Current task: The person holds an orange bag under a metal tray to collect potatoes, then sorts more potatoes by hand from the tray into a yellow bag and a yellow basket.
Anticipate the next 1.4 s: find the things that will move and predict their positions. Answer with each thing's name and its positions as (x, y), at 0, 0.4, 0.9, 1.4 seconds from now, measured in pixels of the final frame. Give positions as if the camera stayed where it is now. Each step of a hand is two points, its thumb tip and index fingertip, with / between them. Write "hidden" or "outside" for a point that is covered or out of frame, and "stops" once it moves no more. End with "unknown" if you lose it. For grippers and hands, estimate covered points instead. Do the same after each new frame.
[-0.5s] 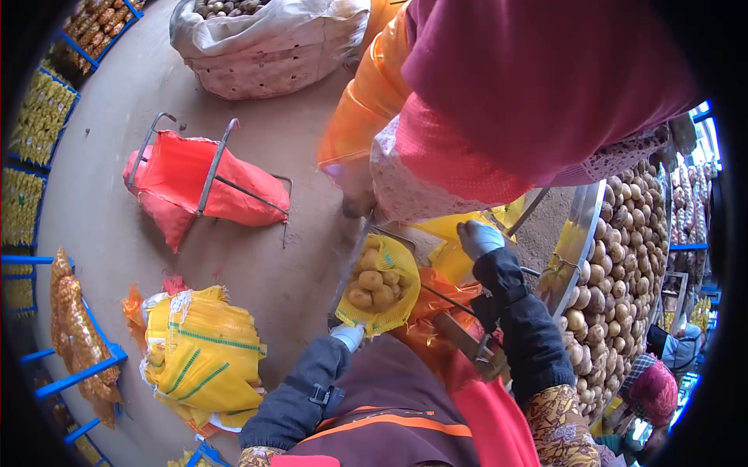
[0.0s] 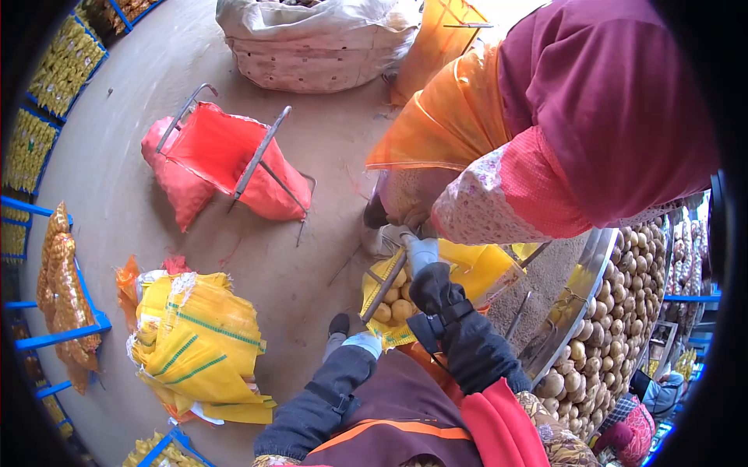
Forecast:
right hand: (407, 229)/(410, 219) (399, 244)/(405, 226) (400, 240)/(406, 244) (411, 237)/(408, 241)

